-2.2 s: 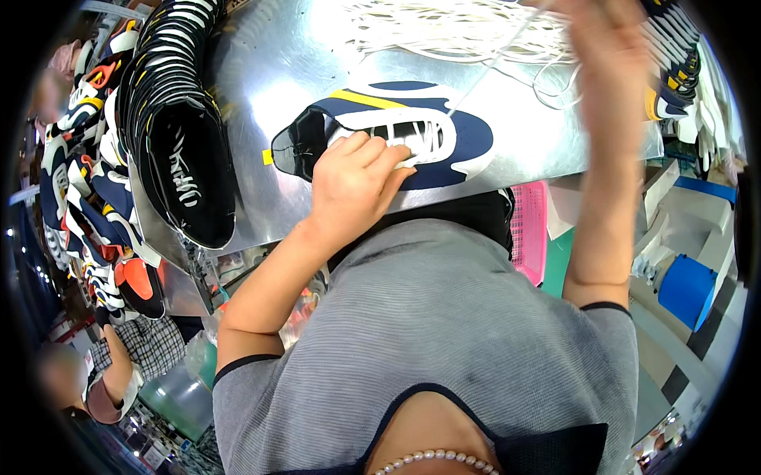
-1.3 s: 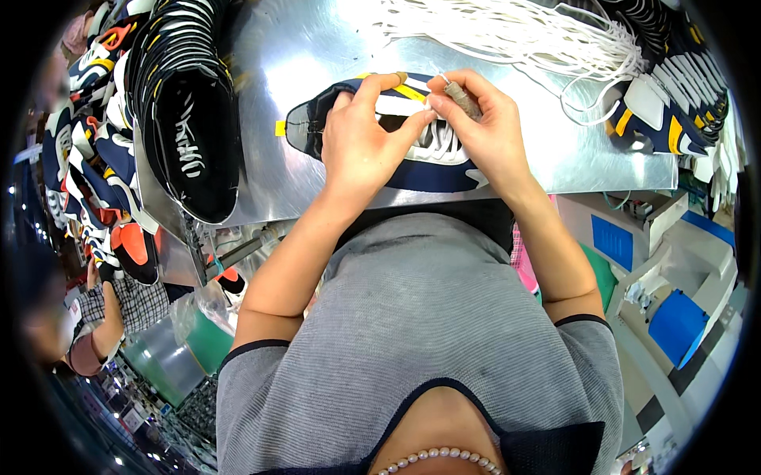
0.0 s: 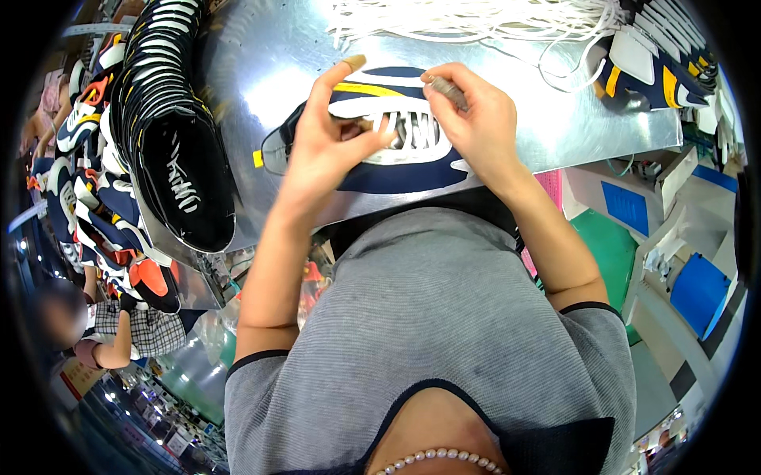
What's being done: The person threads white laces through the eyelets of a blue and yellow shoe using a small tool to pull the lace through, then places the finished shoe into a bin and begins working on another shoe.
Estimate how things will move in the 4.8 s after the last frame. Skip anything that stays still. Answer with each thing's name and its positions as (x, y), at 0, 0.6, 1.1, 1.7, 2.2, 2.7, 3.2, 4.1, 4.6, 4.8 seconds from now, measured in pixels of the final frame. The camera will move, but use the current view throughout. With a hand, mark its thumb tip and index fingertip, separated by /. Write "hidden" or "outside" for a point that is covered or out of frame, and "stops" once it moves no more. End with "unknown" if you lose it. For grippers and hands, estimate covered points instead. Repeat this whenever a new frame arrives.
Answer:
navy, white and yellow shoe upper: (380, 131) (386, 122) (380, 126) (377, 122) (377, 120) (374, 117) (383, 134) (397, 145) stops
white shoelace: (410, 131) (392, 126) (409, 123) (403, 111) (406, 112) (398, 108) (414, 130) (415, 137) (422, 133) (417, 135)
small lacing awl: (446, 90) (420, 238) (439, 159) (438, 141) (435, 159) hidden hidden (448, 75) stops
left hand: (392, 134)/(357, 73) (372, 90)/(365, 72) (369, 167)/(357, 133) (389, 158)/(368, 137) (388, 151)/(372, 136) (388, 157)/(384, 145) (387, 173)/(377, 152) (386, 158)/(392, 157) (401, 156)/(404, 157) (390, 174)/(385, 156)
right hand: (428, 95)/(428, 81) (403, 216)/(392, 212) (411, 167)/(415, 157) (400, 138)/(407, 132) (420, 161)/(431, 148) (400, 143)/(409, 143) (451, 148)/(459, 150) (428, 74)/(439, 67) stops

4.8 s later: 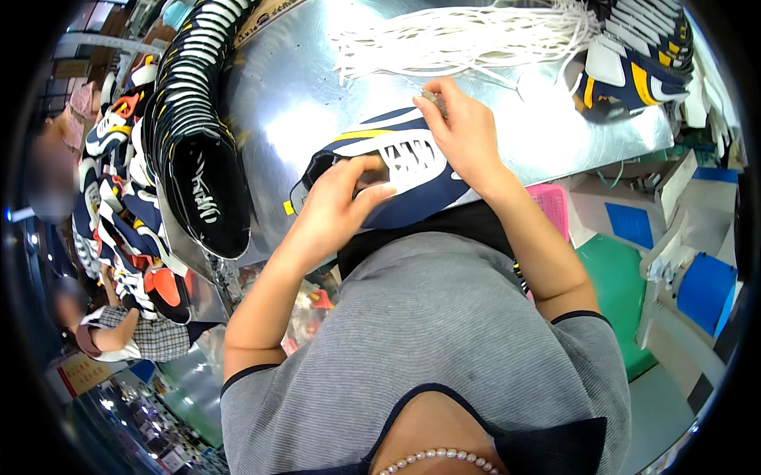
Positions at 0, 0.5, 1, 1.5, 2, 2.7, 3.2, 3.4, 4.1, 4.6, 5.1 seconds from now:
navy, white and yellow shoe upper: (386, 166) (388, 166) (247, 246) (235, 179) (243, 179) (232, 183) (243, 181) (243, 180) (129, 232) (472, 421) (547, 211)
white shoelace: (408, 157) (424, 141) (255, 242) hidden hidden hidden hidden hidden hidden hidden (547, 205)
small lacing awl: (435, 103) (442, 102) (449, 101) (455, 99) stops
stack of laced shoe uppers: (190, 113) (190, 113) (190, 113) (181, 101) (192, 100) (194, 101) (197, 105) (195, 103) (103, 49) (620, 357) (559, 266)
left hand: (384, 191)/(381, 177) (343, 231)/(358, 205) (301, 199)/(290, 188) (230, 116)/(223, 134) (230, 114)/(244, 127) (199, 118)/(217, 114) (218, 103)/(222, 113) (216, 102)/(217, 111) (162, 163)/(149, 107) (517, 435)/(554, 405) (553, 266)/(560, 251)
right hand: (418, 99)/(428, 95) (427, 100)/(432, 97) (453, 55)/(452, 45) (383, 26)/(374, 4) (229, 11)/outside (236, 4)/outside stops

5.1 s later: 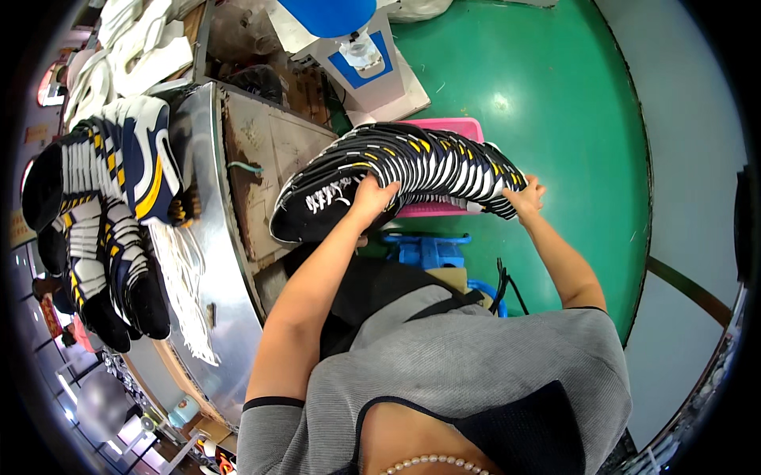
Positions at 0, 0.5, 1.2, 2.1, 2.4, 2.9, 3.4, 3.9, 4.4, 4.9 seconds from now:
navy, white and yellow shoe upper: (319, 208) (340, 189) (344, 169) (344, 169) (344, 169) (344, 169) (344, 169) hidden hidden hidden
white shoelace: (323, 198) (346, 182) (341, 167) hidden hidden hidden hidden hidden hidden hidden
small lacing awl: (210, 315) (210, 315) (210, 315) (210, 315) (210, 315) (210, 315) (210, 315) (210, 315) (225, 315) (219, 300)
stack of laced shoe uppers: (410, 164) (411, 159) (417, 146) (385, 171) stops
stack of unlaced shoe uppers: (95, 164) (95, 164) (95, 164) (95, 164) (111, 146) (100, 161) (176, 373) (183, 343) (172, 349) (172, 346)
left hand: (396, 184)/(387, 168) (406, 169)/(395, 159) (362, 219)/(360, 215) (133, 274)/(114, 257) (55, 177)/(47, 175) (88, 192)/(70, 195) (181, 409)/(178, 406) (180, 360)/(180, 355) (198, 386)/(192, 388) (369, 368)/(367, 368)
right hand: (502, 192)/(527, 176) (496, 171)/(519, 156) (474, 158)/(484, 143) (215, 128)/(218, 128) (178, 127)/(188, 137) (166, 119)/(172, 115) (129, 361)/(106, 327) (145, 330)/(125, 317) (238, 335)/(219, 346) (383, 221)/(392, 230)

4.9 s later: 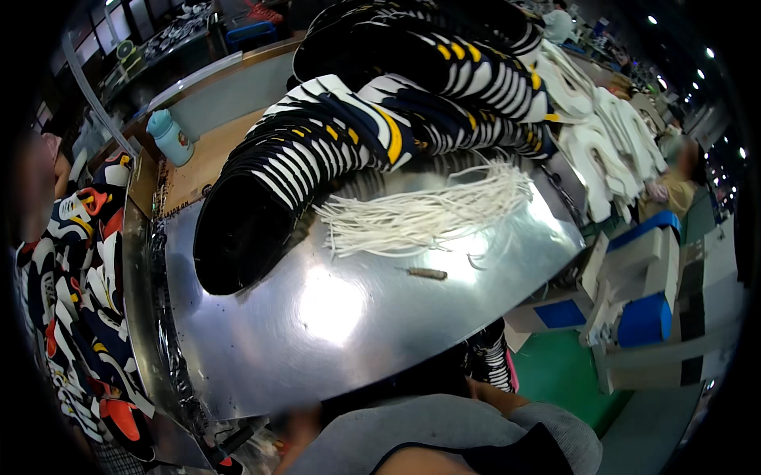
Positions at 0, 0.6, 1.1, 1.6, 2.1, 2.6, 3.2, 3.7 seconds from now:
small lacing awl: (426, 273) (426, 273) (427, 268) (426, 281) (342, 238) (366, 262) (397, 292) (401, 303)
stack of unlaced shoe uppers: (297, 160) (297, 160) (297, 160) (288, 176) (294, 193) stops
navy, white and yellow shoe upper: hidden hidden hidden (231, 247) (230, 266) (330, 323) (348, 324) (342, 308)
white shoelace: hidden hidden hidden hidden (387, 240) (588, 302) (385, 326) (389, 332)
left hand: (313, 403)/(303, 398) (307, 395)/(301, 392) (337, 381)/(342, 367) (298, 202)/(285, 195) (249, 273)/(243, 261) (273, 352)/(269, 332) (343, 288)/(363, 302) (353, 302)/(368, 297)
right hand: (456, 367)/(446, 374) (463, 343)/(462, 349) (440, 292)/(435, 282) (423, 270)/(417, 268) (337, 236)/(325, 233) (632, 252)/(620, 251) (374, 298)/(371, 297) (378, 314)/(379, 316)

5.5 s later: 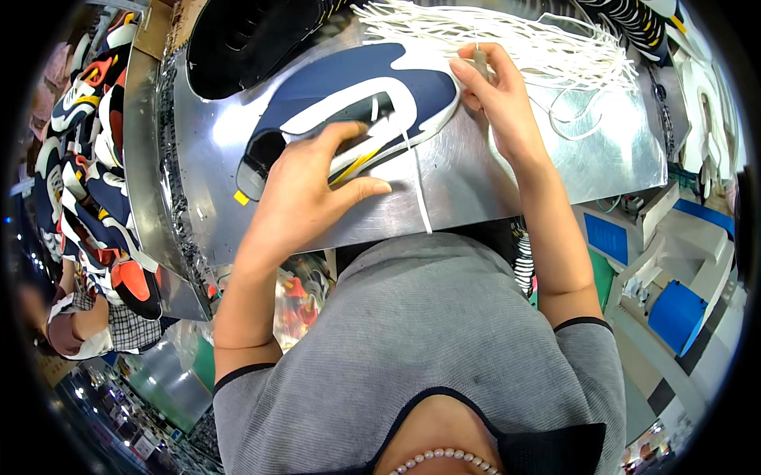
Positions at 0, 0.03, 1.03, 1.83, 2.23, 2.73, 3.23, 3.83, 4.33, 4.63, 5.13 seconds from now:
small lacing awl: (480, 62) (489, 69) (457, 123) (448, 155) (466, 135) (489, 108) (478, 129) (525, 123) (504, 130) (458, 101) (441, 118)
navy, white and yellow shoe upper: (351, 119) (352, 120) (359, 139) (376, 132) (372, 127) (358, 136) (349, 142) (395, 130) (399, 115) (399, 115) (381, 129)
white shoelace: (414, 166) (413, 167) (430, 159) (427, 118) (399, 95) (411, 180) (397, 183) (274, 143) (436, 140) (428, 128) (426, 162)
left hand: (376, 176)/(358, 138) (370, 170)/(354, 137) (367, 162)/(363, 134) (400, 125)/(380, 129) (395, 146)/(402, 127) (372, 168)/(375, 165) (363, 156)/(360, 156) (131, 191)/(127, 191) (401, 112)/(405, 101) (359, 131)/(357, 119) (404, 122)/(395, 113)
right hand: (452, 61)/(453, 57) (453, 71)/(453, 69) (419, 133)/(412, 123) (431, 152)/(438, 149) (413, 146)/(422, 131) (433, 130)/(466, 89) (430, 136)/(457, 108) (483, 119)/(496, 99) (470, 125)/(465, 107) (421, 106)/(427, 89) (416, 128)/(431, 99)

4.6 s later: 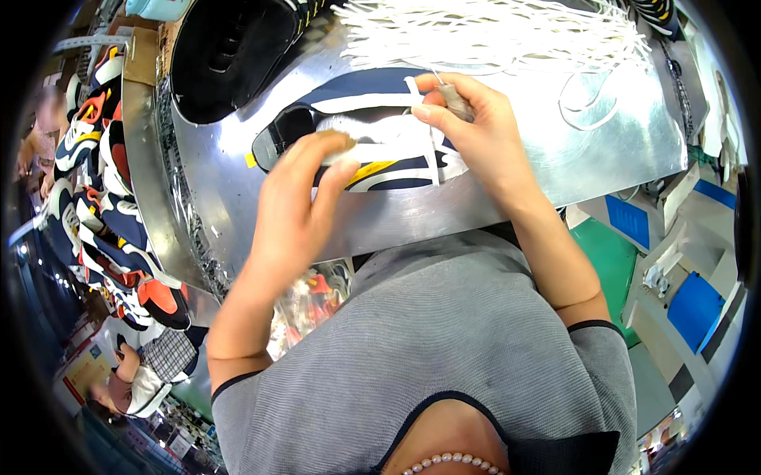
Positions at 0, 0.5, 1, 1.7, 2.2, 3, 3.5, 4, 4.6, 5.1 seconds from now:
small lacing awl: (455, 101) (439, 121) (460, 126) hidden hidden hidden (460, 161) (446, 156) (508, 141) (563, 28)
navy, white and yellow shoe upper: (369, 128) (371, 142) (374, 143) (371, 142) (382, 138) (385, 131) (382, 127) (382, 125) (389, 144) (392, 148)
white shoelace: (426, 133) (427, 170) (435, 164) (433, 157) (421, 130) (430, 129) (429, 110) (428, 113) (446, 154) (442, 138)
left hand: (350, 149)/(349, 134) (400, 129)/(391, 119) (400, 141)/(397, 139) (394, 147)/(391, 127) (369, 193)/(361, 186) (399, 169)/(390, 162) (401, 150)/(378, 136) (404, 156)/(388, 146) (398, 184)/(394, 187) (407, 198)/(393, 181)
right hand: (416, 112)/(421, 91) (413, 136)/(427, 101) (433, 130)/(441, 124) (416, 96)/(421, 82) (435, 71)/(442, 54) (434, 189)/(411, 181) (456, 153)/(454, 151) (433, 159)/(443, 160) (478, 159)/(469, 139) (469, 59)/(457, 34)

